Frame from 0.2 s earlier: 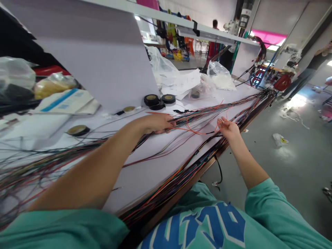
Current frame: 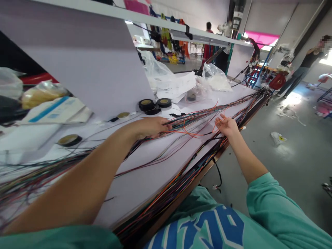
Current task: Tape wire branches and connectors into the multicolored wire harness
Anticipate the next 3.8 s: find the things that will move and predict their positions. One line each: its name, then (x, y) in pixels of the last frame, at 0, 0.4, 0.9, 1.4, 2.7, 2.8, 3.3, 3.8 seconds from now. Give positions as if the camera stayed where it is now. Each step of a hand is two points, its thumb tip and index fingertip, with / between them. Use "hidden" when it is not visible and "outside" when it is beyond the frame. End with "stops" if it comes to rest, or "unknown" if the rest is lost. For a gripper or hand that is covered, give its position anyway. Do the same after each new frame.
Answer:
multicolored wire bundle: (153, 130) (156, 130) (157, 132) (155, 135) (165, 130) stops
left hand: (170, 129)/(172, 131) (171, 131)/(171, 133) (167, 133)/(169, 136) (167, 141)/(170, 136) (206, 121)/(204, 120) (206, 122)/(205, 119) (205, 120)/(205, 120) (203, 122)/(205, 121)
right hand: (220, 123)/(221, 115) (219, 113)/(222, 114) (215, 104)/(217, 108) (210, 108)/(211, 107) (214, 111)/(218, 102) (213, 112)/(217, 102) (213, 112)/(214, 101) (213, 112)/(212, 101)

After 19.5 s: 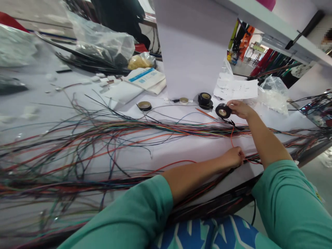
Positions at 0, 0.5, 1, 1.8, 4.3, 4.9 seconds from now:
right hand: (227, 106)/(226, 106) (222, 104)/(219, 103) (238, 111)/(246, 108) (244, 113)/(240, 108) unknown

